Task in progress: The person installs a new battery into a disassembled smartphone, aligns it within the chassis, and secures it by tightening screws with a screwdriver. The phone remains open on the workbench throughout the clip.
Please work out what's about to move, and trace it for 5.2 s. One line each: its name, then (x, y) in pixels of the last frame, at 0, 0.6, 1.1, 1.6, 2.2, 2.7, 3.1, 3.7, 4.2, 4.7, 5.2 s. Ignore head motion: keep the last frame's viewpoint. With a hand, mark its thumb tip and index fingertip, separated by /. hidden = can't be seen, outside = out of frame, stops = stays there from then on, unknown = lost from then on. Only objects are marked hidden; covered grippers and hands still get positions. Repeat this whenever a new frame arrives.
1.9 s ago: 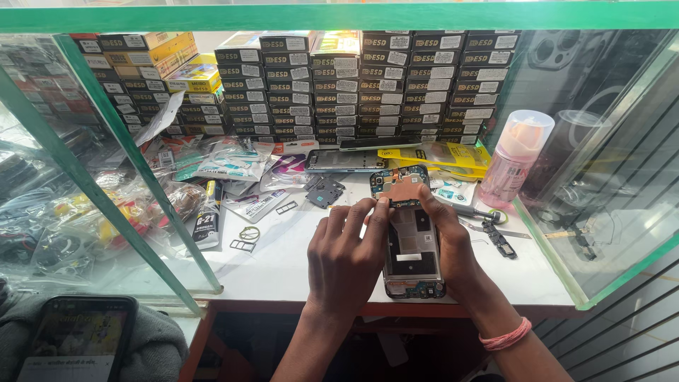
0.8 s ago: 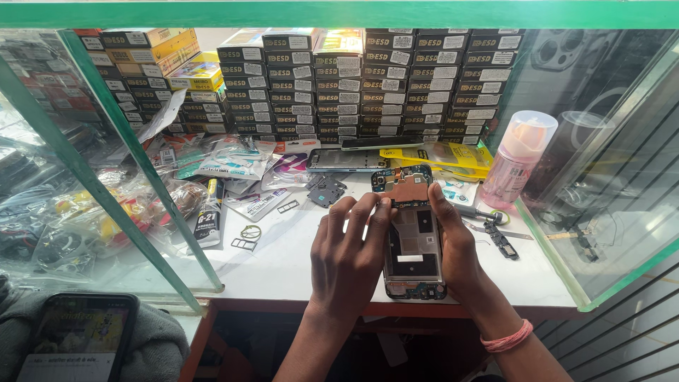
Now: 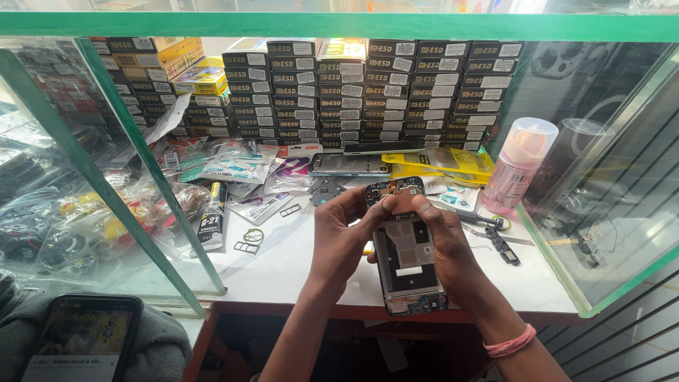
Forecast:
open smartphone chassis: (405, 244) (403, 247) (403, 248) (401, 249) (401, 249) (400, 251) (397, 257) (381, 223) (388, 220) (385, 217) (393, 214)
phone motherboard with copper shield: (397, 199) (393, 203) (392, 204) (391, 207) (390, 206) (388, 209) (380, 216) (349, 203) (358, 209) (355, 208) (361, 206)
left hand: (391, 202)/(392, 198) (385, 204)/(387, 203) (384, 207)/(387, 205) (358, 203)/(374, 216) (341, 205)/(378, 201) (358, 203)/(375, 214) (364, 201)/(379, 214) (328, 196)/(343, 198) (341, 203)/(346, 189) (336, 204)/(346, 186) (352, 207)/(350, 185)
right hand: (422, 198)/(383, 208) (413, 197)/(387, 218) (407, 202)/(388, 226) (403, 207)/(381, 224) (403, 206)/(384, 225) (399, 207)/(380, 227) (392, 214)/(380, 240) (409, 216)/(409, 199) (412, 207)/(411, 207) (396, 216)/(412, 205) (414, 236)/(416, 193)

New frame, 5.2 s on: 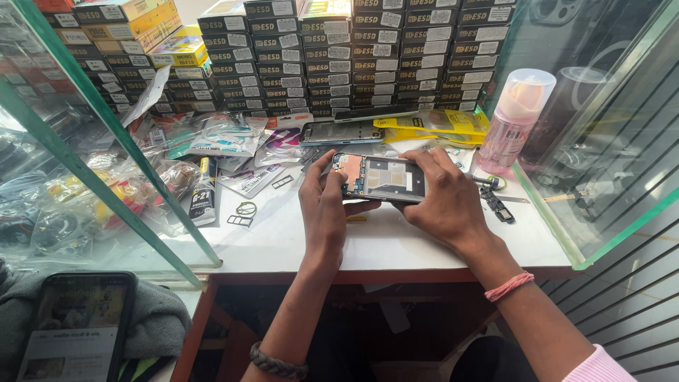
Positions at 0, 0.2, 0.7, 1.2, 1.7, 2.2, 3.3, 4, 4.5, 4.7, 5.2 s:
open smartphone chassis: (382, 178) (381, 177) (381, 173) (383, 174) (384, 175) (385, 176) (394, 179) (395, 177) (394, 177) (395, 176) (400, 210)
phone motherboard with copper shield: (349, 173) (348, 172) (348, 167) (350, 169) (352, 172) (353, 172) (361, 174) (367, 167) (368, 161) (370, 161) (382, 174)
left hand: (339, 174)/(337, 151) (345, 173)/(338, 149) (352, 167)/(339, 150) (355, 170)/(342, 152) (346, 168)/(343, 153) (340, 164)/(356, 169) (355, 180)/(364, 167) (362, 182)/(374, 164) (353, 178)/(367, 164) (351, 177)/(367, 164) (361, 176)/(363, 157)
right hand: (404, 200)/(404, 155) (410, 193)/(404, 151) (403, 194)/(405, 149) (400, 194)/(406, 153) (406, 196)/(409, 152) (394, 203)/(409, 153) (375, 211)/(364, 171) (376, 208)/(373, 164) (375, 209)/(374, 162) (378, 203)/(396, 139) (397, 193)/(400, 146)

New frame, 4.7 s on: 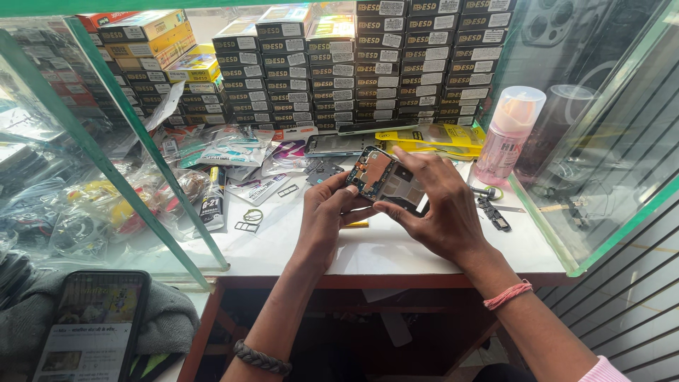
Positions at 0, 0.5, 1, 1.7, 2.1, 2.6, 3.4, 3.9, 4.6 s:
open smartphone chassis: (395, 185) (400, 217) (404, 221) (400, 228) (399, 233) (412, 226) (413, 225) (403, 223) (400, 221)
phone motherboard with copper shield: (370, 170) (383, 183) (391, 183) (388, 189) (387, 192) (394, 188) (396, 185) (396, 179) (397, 177)
left hand: (352, 185)/(368, 173) (362, 184)/(364, 166) (368, 185)/(371, 174) (359, 187)/(366, 188) (360, 187)/(365, 193) (401, 206)/(384, 162) (403, 199)/(386, 182) (393, 202)/(387, 185) (399, 201)/(388, 186)
right hand: (378, 210)/(395, 149) (397, 201)/(399, 156) (398, 199)/(397, 157) (394, 199)/(387, 185) (392, 205)/(385, 192) (409, 176)/(392, 188) (419, 171)/(398, 186) (414, 175)/(399, 170) (415, 179)/(403, 165)

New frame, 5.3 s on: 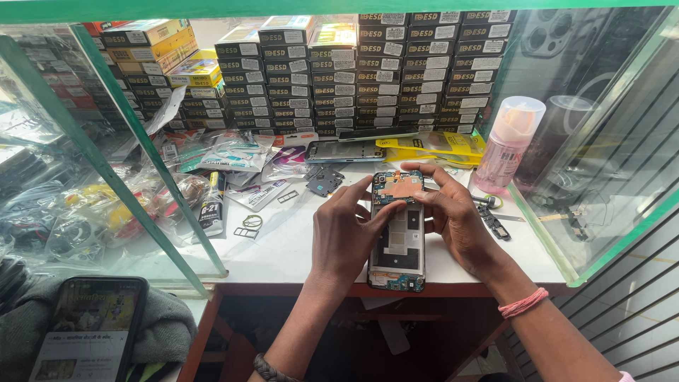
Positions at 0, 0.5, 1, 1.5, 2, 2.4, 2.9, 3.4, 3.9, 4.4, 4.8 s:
left hand: (403, 208)/(373, 175) (403, 210)/(376, 180) (397, 205)/(377, 165) (386, 207)/(372, 182) (378, 199)/(373, 180) (377, 201)/(382, 182) (378, 198)/(380, 181) (377, 199)/(381, 185) (376, 199)/(379, 181) (368, 200)/(370, 186) (378, 205)/(376, 192)
right hand: (420, 193)/(403, 168) (420, 192)/(404, 170) (414, 200)/(403, 171) (416, 196)/(409, 173) (413, 202)/(402, 178) (412, 203)/(401, 179) (413, 203)/(400, 179) (411, 206)/(400, 181) (396, 207)/(394, 182) (395, 205)/(401, 170) (413, 191)/(400, 202)

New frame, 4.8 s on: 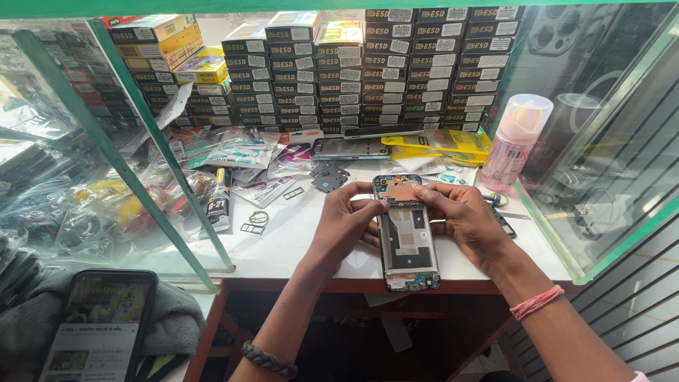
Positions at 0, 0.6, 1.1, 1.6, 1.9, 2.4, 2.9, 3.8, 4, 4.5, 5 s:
open smartphone chassis: (405, 231) (413, 234) (414, 228) (415, 228) (415, 228) (415, 229) (414, 196) (434, 190) (437, 193) (425, 196) (418, 199)
silver battery with yellow edges: hidden hidden hidden hidden hidden hidden (362, 212) (360, 197) (385, 180) (352, 185) (387, 186)
phone motherboard with copper shield: (399, 191) (397, 194) (390, 192) (390, 192) (390, 192) (390, 193) (391, 174) (433, 152) (434, 157) (427, 160) (423, 160)
left hand: (386, 204)/(384, 191) (387, 198)/(388, 200) (369, 184)/(379, 185) (370, 192)/(382, 185) (370, 190)/(381, 183) (367, 194)/(383, 184) (347, 176)/(344, 169) (364, 187)/(356, 191) (371, 181)/(373, 178) (333, 173)/(355, 166) (370, 188)/(368, 175)
right hand: (422, 189)/(408, 201) (418, 196)/(406, 201) (413, 202)/(403, 203) (412, 206)/(404, 202) (413, 206)/(406, 203) (412, 205)/(405, 202) (404, 219)/(421, 179) (419, 199)/(429, 179) (431, 194)/(433, 175) (441, 192)/(430, 181) (437, 198)/(425, 178)

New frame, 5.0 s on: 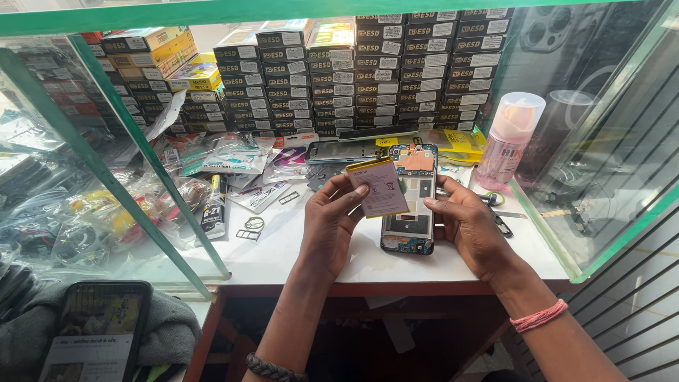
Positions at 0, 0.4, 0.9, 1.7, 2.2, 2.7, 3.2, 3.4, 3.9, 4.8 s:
open smartphone chassis: (411, 199) (407, 199) (410, 200) (414, 197) (417, 199) (413, 188) (416, 187) (417, 187) (415, 186) (402, 185)
silver battery with yellow edges: (378, 188) (397, 198) (409, 206) (413, 206) (416, 209) (414, 201) (415, 202) (415, 202) (414, 201) (404, 196)
phone motherboard with copper shield: (414, 160) (410, 158) (412, 160) (419, 158) (420, 160) (414, 152) (418, 153) (418, 153) (417, 152) (395, 148)
left hand: (362, 190)/(360, 177) (383, 198)/(377, 183) (396, 207)/(387, 194) (400, 221)/(390, 196) (405, 226)/(394, 201) (404, 221)/(391, 195) (404, 222)/(393, 197) (404, 223)/(394, 197) (402, 220)/(392, 195) (393, 214)/(382, 194)
right hand: (428, 198)/(417, 179) (436, 203)/(414, 178) (429, 203)/(411, 180) (426, 205)/(420, 177) (439, 178)/(425, 177) (434, 171)/(418, 164) (435, 172)/(423, 163) (435, 173)/(424, 162) (447, 174)/(426, 162) (408, 191)/(398, 184)

